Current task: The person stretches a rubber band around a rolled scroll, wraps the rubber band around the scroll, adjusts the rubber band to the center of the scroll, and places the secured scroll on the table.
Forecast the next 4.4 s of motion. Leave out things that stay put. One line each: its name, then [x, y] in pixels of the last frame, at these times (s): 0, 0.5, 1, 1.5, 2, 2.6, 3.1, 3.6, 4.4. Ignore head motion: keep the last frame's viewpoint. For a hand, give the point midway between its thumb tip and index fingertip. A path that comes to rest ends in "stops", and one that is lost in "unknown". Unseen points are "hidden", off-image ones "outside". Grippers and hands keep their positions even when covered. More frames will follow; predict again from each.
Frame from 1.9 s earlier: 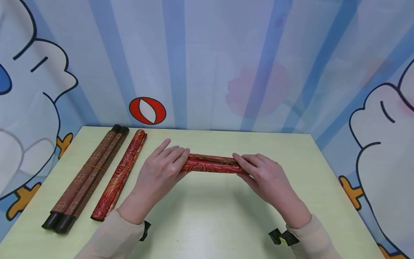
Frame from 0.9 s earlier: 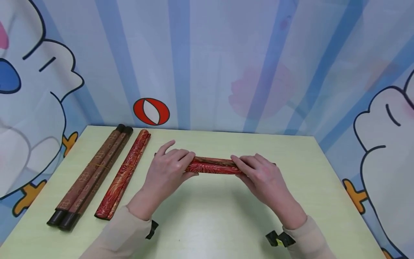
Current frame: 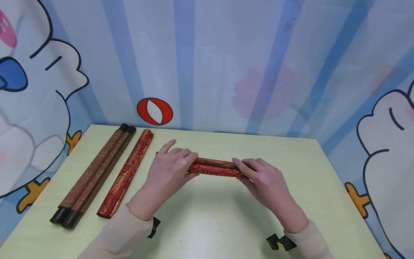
red and gold patterned scroll: [217, 168] [212, 164] [214, 165] [214, 164] [215, 164] [216, 166] [212, 162] stops
left hand: [196, 164] [188, 160] [191, 162] [197, 162] [193, 161] [194, 164] [199, 159] [195, 158] [203, 158]
right hand: [232, 166] [232, 163] [234, 162] [232, 162] [235, 161] [234, 162] [231, 159] [236, 157] [232, 155]

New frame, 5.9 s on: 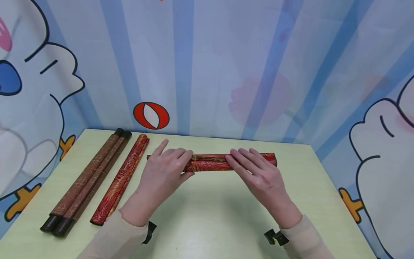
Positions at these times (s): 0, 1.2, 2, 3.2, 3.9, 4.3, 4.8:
left hand: [193, 163] [192, 158] [193, 155] [198, 152] [207, 160] [202, 159] [200, 161]
right hand: [231, 158] [227, 157] [226, 158] [228, 161] [228, 162] [228, 163] [220, 163]

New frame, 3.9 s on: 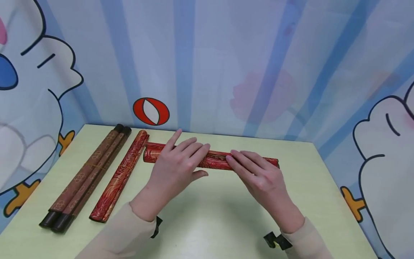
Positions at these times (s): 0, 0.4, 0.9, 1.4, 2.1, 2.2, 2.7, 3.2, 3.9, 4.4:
red and gold patterned scroll: [212, 160] [212, 159] [203, 160] [206, 160] [205, 160] [206, 159] [206, 160] [202, 160] [200, 164] [196, 163]
left hand: [207, 157] [203, 156] [200, 158] [199, 159] [207, 160] [205, 158] [202, 154] [206, 159] [199, 161] [198, 163]
right hand: [229, 160] [228, 160] [220, 160] [221, 161] [220, 160] [221, 161] [220, 161] [216, 162] [214, 166] [217, 167]

